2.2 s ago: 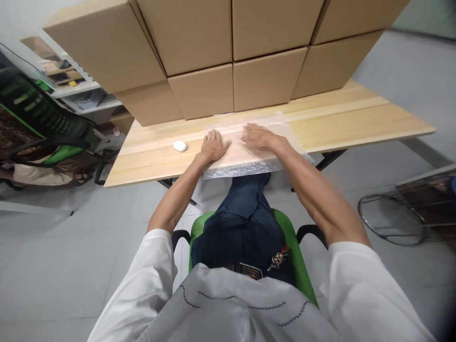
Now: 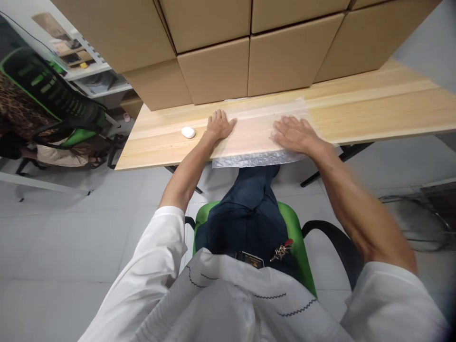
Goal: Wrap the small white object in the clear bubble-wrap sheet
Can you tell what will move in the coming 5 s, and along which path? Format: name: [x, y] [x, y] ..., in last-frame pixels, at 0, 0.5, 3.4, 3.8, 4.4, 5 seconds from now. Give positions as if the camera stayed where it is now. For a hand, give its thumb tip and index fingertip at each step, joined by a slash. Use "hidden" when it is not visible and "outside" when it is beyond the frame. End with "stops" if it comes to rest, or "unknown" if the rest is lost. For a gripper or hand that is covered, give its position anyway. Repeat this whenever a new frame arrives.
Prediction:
small white oval case: [188, 132] [188, 132] [188, 132] [190, 136] [204, 128] [212, 131]
left hand: [235, 119]/[223, 112] [232, 117]/[221, 109] [194, 143]/[201, 129] [191, 140]/[198, 135] [207, 134]/[209, 123] [223, 123]/[218, 120]

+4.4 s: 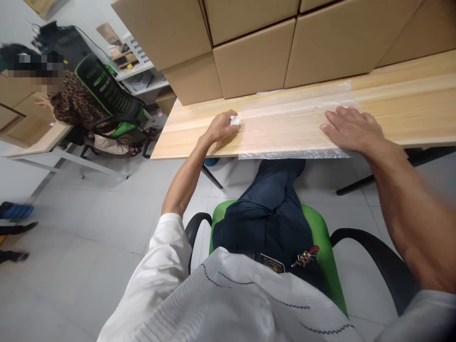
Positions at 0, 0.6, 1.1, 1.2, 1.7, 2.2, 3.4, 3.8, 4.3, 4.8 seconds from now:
small white oval case: [234, 121] [242, 123] [249, 126] [249, 126] [249, 126] [252, 130] [248, 131] [249, 131] stops
left hand: [234, 128]/[238, 117] [253, 117]/[247, 113] [235, 127]/[238, 130] [236, 127]/[238, 131] [247, 135]/[248, 117] [253, 140]/[260, 119] [251, 140]/[252, 119] [251, 141]/[253, 119] [251, 140]/[254, 121] [248, 131]/[249, 119]
right hand: [319, 123]/[326, 112] [319, 123]/[326, 112] [322, 124]/[326, 114] [323, 124]/[327, 114] [330, 126]/[332, 113] [320, 127]/[323, 113] [253, 141]/[246, 127] [254, 137]/[247, 126] [250, 135]/[243, 124] [250, 134]/[245, 123]

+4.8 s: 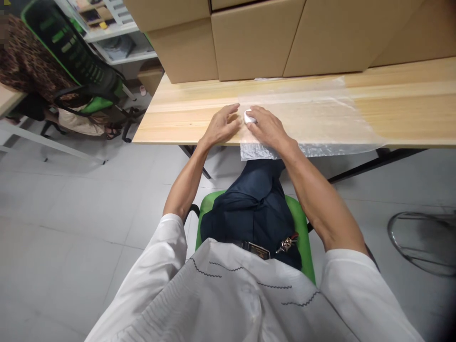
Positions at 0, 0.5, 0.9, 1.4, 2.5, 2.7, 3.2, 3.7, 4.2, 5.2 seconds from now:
small white oval case: [249, 117] [249, 116] [247, 118] [249, 121] [254, 123] [255, 124] [259, 123] [261, 119] [260, 115] [269, 114]
clear bubble-wrap sheet: [301, 119] [301, 119] [301, 119] [303, 122] [309, 123] [311, 123] [310, 125] [312, 121] [306, 117] [315, 117]
left hand: [243, 120]/[244, 107] [235, 139]/[232, 153] [252, 137]/[243, 153] [253, 148]/[243, 161] [254, 133]/[245, 144] [249, 136]/[245, 142] [246, 133]/[245, 125] [244, 131]/[246, 130] [236, 125]/[241, 126] [248, 117]/[248, 117]
right hand: [244, 123]/[240, 110] [243, 121]/[240, 111] [246, 122]/[240, 112] [249, 128]/[240, 119] [248, 134]/[240, 121] [250, 133]/[241, 121] [253, 132]/[243, 122] [254, 128]/[246, 117] [254, 123]/[246, 116] [262, 123]/[253, 116]

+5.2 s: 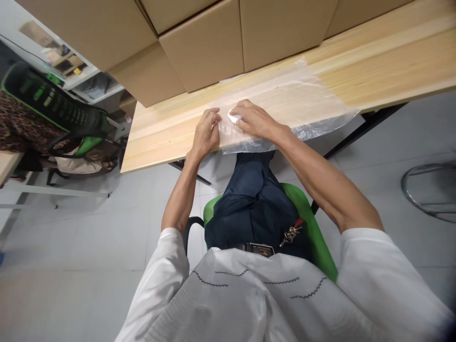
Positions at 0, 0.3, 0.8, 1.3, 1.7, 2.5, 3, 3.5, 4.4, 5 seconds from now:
small white oval case: [234, 116] [237, 115] [242, 114] [245, 122] [248, 126] [249, 126] [246, 128] [243, 128] [238, 126] [242, 128]
left hand: [220, 121]/[222, 121] [234, 114]/[234, 113] [248, 117]/[245, 100] [250, 122]/[248, 115] [249, 119]/[251, 118] [253, 125]/[252, 120] [247, 128]/[246, 105] [254, 131]/[250, 106] [235, 143]/[236, 111] [210, 115]/[206, 121]
right hand: [236, 123]/[226, 118] [231, 124]/[229, 117] [238, 114]/[231, 103] [238, 136]/[237, 127] [248, 137]/[247, 139] [258, 132]/[253, 140] [243, 130]/[243, 127] [236, 131]/[242, 126] [233, 132]/[239, 124] [243, 134]/[243, 130]

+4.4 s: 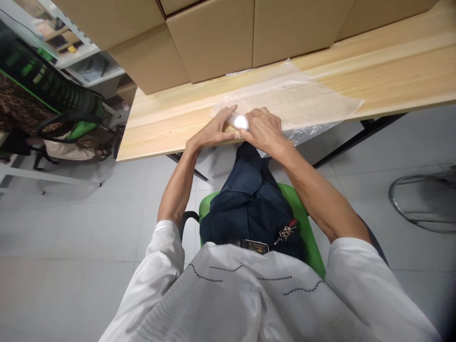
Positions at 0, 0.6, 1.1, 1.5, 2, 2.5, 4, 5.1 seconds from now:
clear bubble-wrap sheet: [286, 105] [283, 101] [278, 99] [282, 100] [284, 99] [281, 110] [254, 103] [258, 99]
left hand: [238, 139]/[241, 106] [214, 108]/[209, 114] [212, 104]/[206, 107] [213, 103]/[213, 102] [245, 126]/[251, 120] [241, 119]/[249, 118] [240, 111]/[237, 108] [235, 113]/[234, 113]
right hand: [236, 128]/[243, 120] [246, 131]/[246, 126] [247, 131]/[246, 125] [247, 128]/[249, 122] [245, 128]/[247, 123] [239, 127]/[244, 119] [271, 101]/[281, 89] [277, 97]/[285, 89]

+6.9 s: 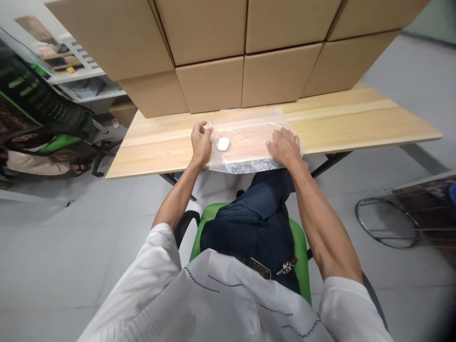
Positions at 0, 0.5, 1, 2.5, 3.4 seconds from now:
clear bubble-wrap sheet: [251, 141] [251, 141] [265, 148] [242, 141] hidden
left hand: [213, 120]/[207, 123] [211, 123]/[208, 124] [212, 132]/[215, 131] [220, 139]/[226, 135] unknown
right hand: [268, 142]/[274, 132] [222, 149]/[219, 136] [224, 150]/[220, 142] [229, 147]/[229, 138] unknown

